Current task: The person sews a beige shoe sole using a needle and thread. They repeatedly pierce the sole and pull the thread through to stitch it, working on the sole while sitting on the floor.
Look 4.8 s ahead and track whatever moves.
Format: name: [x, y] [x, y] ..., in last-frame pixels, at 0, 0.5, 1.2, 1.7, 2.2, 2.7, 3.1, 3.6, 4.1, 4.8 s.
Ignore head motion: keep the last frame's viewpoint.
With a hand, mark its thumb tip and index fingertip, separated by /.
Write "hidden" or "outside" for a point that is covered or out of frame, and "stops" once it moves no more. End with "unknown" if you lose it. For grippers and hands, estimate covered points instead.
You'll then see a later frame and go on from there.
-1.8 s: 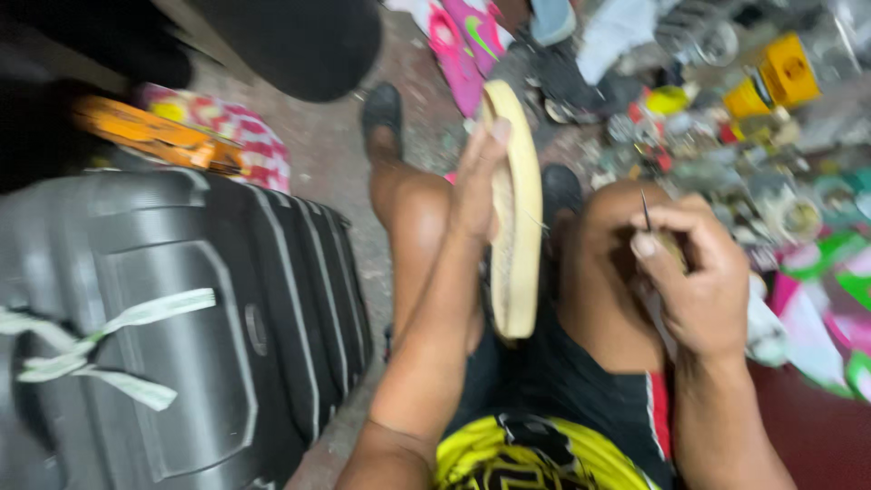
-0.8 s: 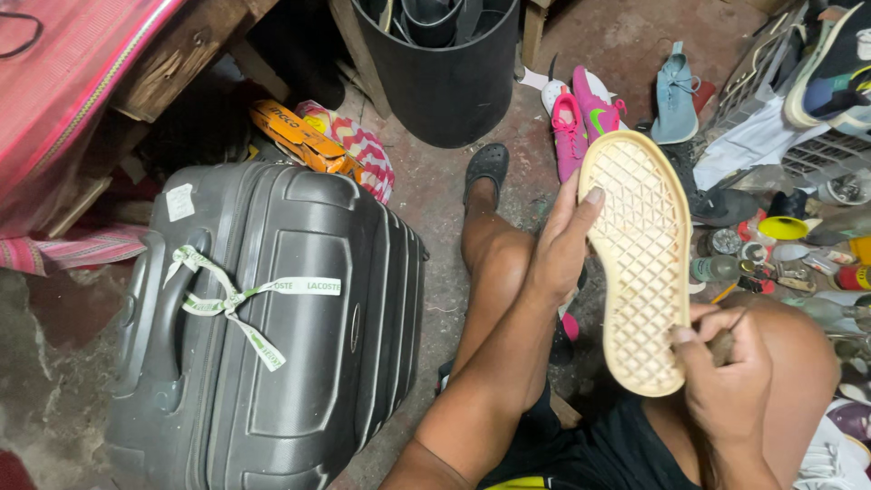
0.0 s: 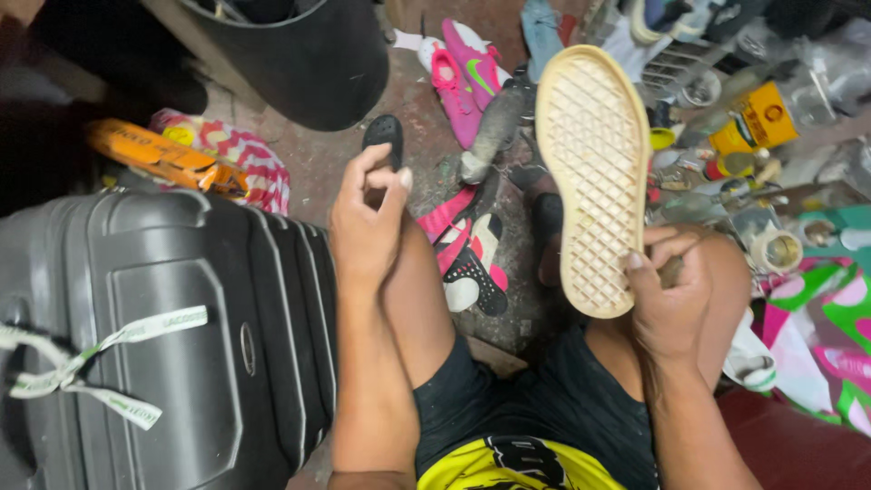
beige shoe sole: [596, 180] [622, 180] [622, 194] [599, 209] [590, 209] [524, 227] [483, 245] [524, 247] [603, 257] [562, 251]
wooden-handled awl needle: [671, 269] [697, 278] [682, 296] [659, 300] [672, 291] [584, 320] [641, 268] [680, 287] [692, 331] [620, 291]
white thread: hidden hidden hidden hidden hidden hidden [483, 242] [535, 270] hidden hidden
left hand: [403, 184]/[387, 155] [383, 279]/[410, 278] [567, 280]/[554, 253] [575, 264]/[584, 249] [491, 204]/[478, 178] [505, 157]/[467, 124] [428, 154]/[474, 131] [524, 183]/[529, 133] [641, 240]/[613, 155] [577, 170]/[568, 155]
right hand: [632, 255]/[651, 264] [656, 263]/[673, 273] [638, 279]/[661, 288] [617, 285]/[647, 290] [626, 280]/[652, 288] [550, 311]/[584, 311] [627, 287]/[631, 262] [677, 288]/[672, 256] [671, 318]/[665, 291] [603, 283]/[595, 254]

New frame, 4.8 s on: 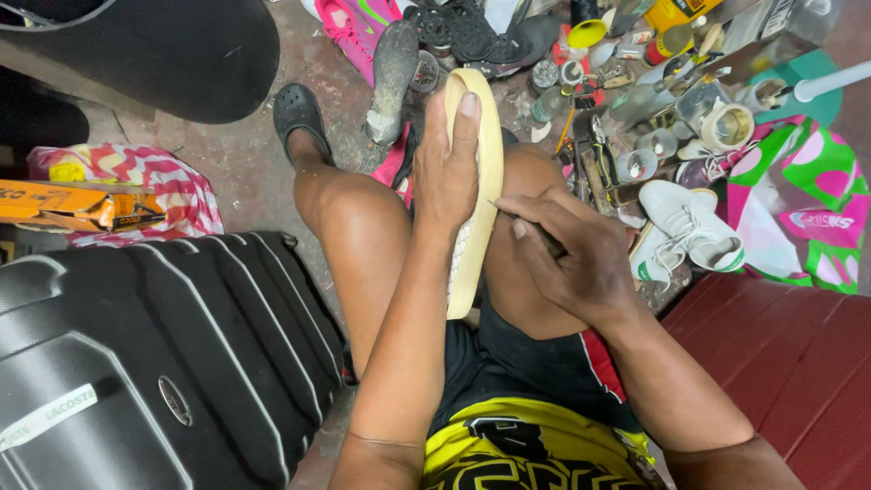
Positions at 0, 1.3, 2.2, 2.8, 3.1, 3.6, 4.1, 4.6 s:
beige shoe sole: [479, 197] [472, 190] [463, 191] [476, 190] stops
wooden-handled awl needle: [538, 231] [516, 206] [524, 221] [522, 229] [517, 207] [522, 223] [522, 231] [522, 205]
white thread: hidden hidden [477, 235] [495, 228] [485, 244] [487, 240] [492, 236] [479, 243]
left hand: [464, 102]/[460, 84] [440, 110]/[441, 84] [424, 113]/[429, 93] [457, 111]/[428, 87] [449, 111]/[439, 86] [446, 111]/[446, 94] [449, 110]/[444, 92] [440, 113]/[454, 100]
right hand: [520, 227]/[501, 198] [484, 206]/[499, 207] [507, 213]/[494, 199] [516, 223]/[512, 211] [492, 206]/[502, 201] [506, 219]/[493, 194] [513, 227]/[498, 200] [495, 210]/[500, 208]

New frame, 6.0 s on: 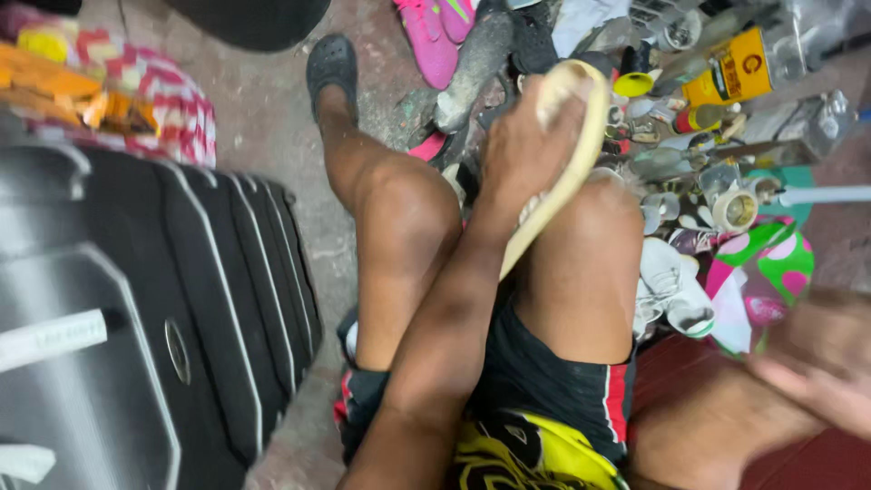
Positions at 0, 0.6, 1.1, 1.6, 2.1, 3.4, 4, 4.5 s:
beige shoe sole: [565, 170] [548, 175] [543, 162] [618, 135] [627, 145] [582, 209] [580, 207] [596, 212]
wooden-handled awl needle: hidden [592, 213] [768, 193] [679, 190] [692, 196] [658, 255] [653, 257] [649, 256]
white thread: hidden [522, 166] [617, 173] [592, 143] [565, 111] hidden hidden hidden
left hand: [574, 108]/[554, 99] [563, 77]/[534, 68] [543, 63]/[499, 49] [596, 103]/[579, 52] [555, 92]/[527, 115] [622, 119]/[614, 86] [619, 130]/[601, 90] [646, 148]/[606, 91]
right hand: [831, 343]/[794, 338] [560, 208]/[578, 178] [843, 123]/[808, 133] [641, 177]/[659, 189] [654, 184]/[669, 198] [638, 244]/[637, 214] [633, 245]/[633, 218] [647, 253]/[651, 232]

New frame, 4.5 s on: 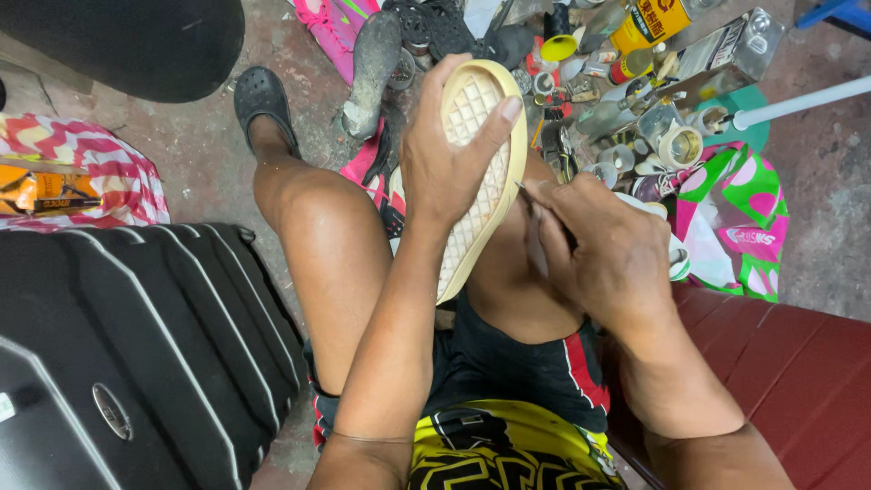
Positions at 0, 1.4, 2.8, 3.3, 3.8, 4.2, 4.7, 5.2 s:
beige shoe sole: [487, 182] [460, 163] [445, 188] [465, 210] [477, 204] [481, 201] stops
wooden-handled awl needle: [542, 214] hidden [706, 279] [576, 251] [544, 246] [541, 242] [536, 241] [540, 224]
white thread: hidden hidden [424, 238] [414, 261] [419, 259] [422, 260] stops
left hand: [509, 108]/[464, 60] [437, 62]/[447, 58] [398, 75]/[455, 72] [426, 107]/[476, 96] [477, 112]/[465, 98] [480, 116]/[461, 96] [483, 114]/[463, 98] [482, 117]/[485, 110]
right hand: [540, 211]/[537, 190] [747, 267]/[721, 251] [737, 262]/[699, 233] [552, 248]/[558, 207] [532, 233]/[521, 211] [537, 234]/[521, 207] [535, 237]/[522, 208] [508, 228]/[511, 228]

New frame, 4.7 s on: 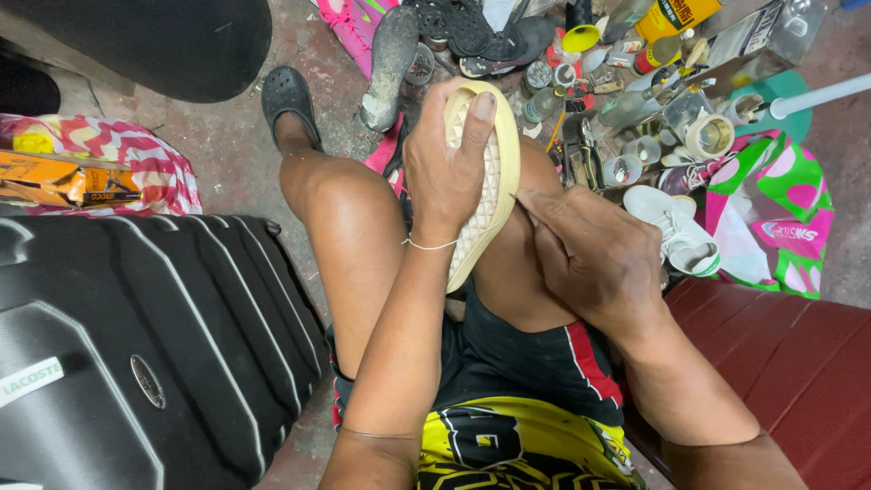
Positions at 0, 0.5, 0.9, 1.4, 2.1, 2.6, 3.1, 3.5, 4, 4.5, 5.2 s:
beige shoe sole: [491, 188] [494, 186] [502, 172] [474, 159] [462, 171] [448, 176] [453, 197] [460, 265] [459, 309] [470, 337] [467, 286]
wooden-handled awl needle: [542, 225] [548, 209] [551, 212] [554, 206] [558, 197] [538, 192] [569, 225] [674, 240] [607, 274] [612, 264] [533, 263]
white thread: [431, 246] [435, 247] [439, 240] [507, 161] [428, 197] [493, 191] [503, 218] [520, 259] hidden hidden hidden
left hand: [488, 98]/[471, 85] [487, 101]/[493, 96] [516, 107]/[499, 94] [476, 82]/[470, 88] [446, 82]/[445, 81] [434, 101]/[430, 88] [435, 109]/[439, 86] [389, 161]/[464, 157] [401, 222]/[445, 225] [379, 219]/[447, 257] [409, 205]/[441, 193]
right hand: [541, 220]/[527, 190] [515, 213]/[519, 214] [522, 211]/[531, 209] [715, 273]/[705, 268] [514, 186]/[522, 178] [503, 192]/[511, 193] [543, 227]/[547, 227] [651, 233]/[665, 212] [583, 273]/[587, 245] [609, 241]/[600, 237] [502, 290]/[505, 244]

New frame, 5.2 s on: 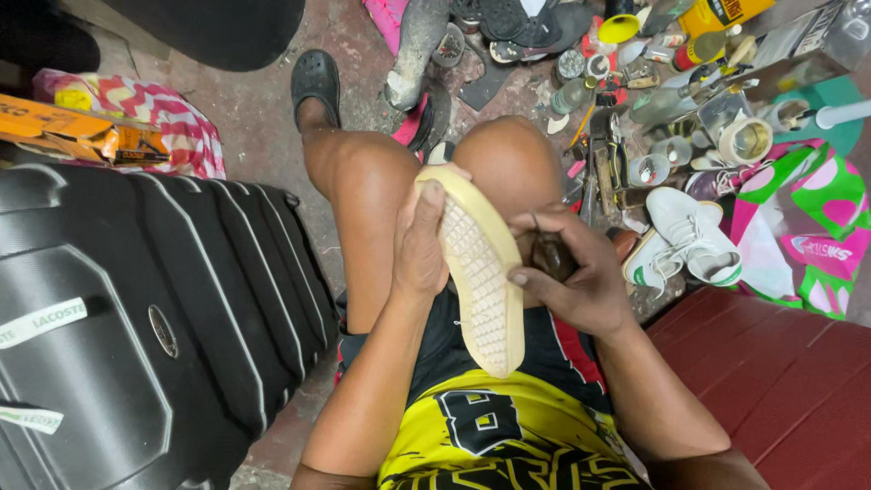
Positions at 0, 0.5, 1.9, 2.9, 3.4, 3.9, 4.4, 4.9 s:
beige shoe sole: [479, 269] [482, 268] [479, 277] [487, 253] [467, 261] [465, 273] stops
wooden-handled awl needle: [548, 252] [550, 257] [546, 250] [614, 242] [683, 234] [520, 272] [531, 272] [551, 262]
white thread: hidden hidden [460, 321] [562, 217] [513, 189] [496, 192] [500, 186] [500, 201]
left hand: [428, 183]/[462, 174] [468, 192]/[455, 176] [466, 194]/[464, 182] [500, 140]/[481, 137] [450, 163]/[449, 162] [449, 186]/[446, 183] [467, 187]/[452, 186] [456, 180]/[467, 182]
right hand: [514, 276]/[521, 230] [528, 267]/[534, 228] [527, 265]/[518, 251] [624, 229]/[600, 236] [682, 212]/[686, 181] [506, 265]/[490, 244] [526, 266]/[512, 249] [529, 264]/[538, 265]

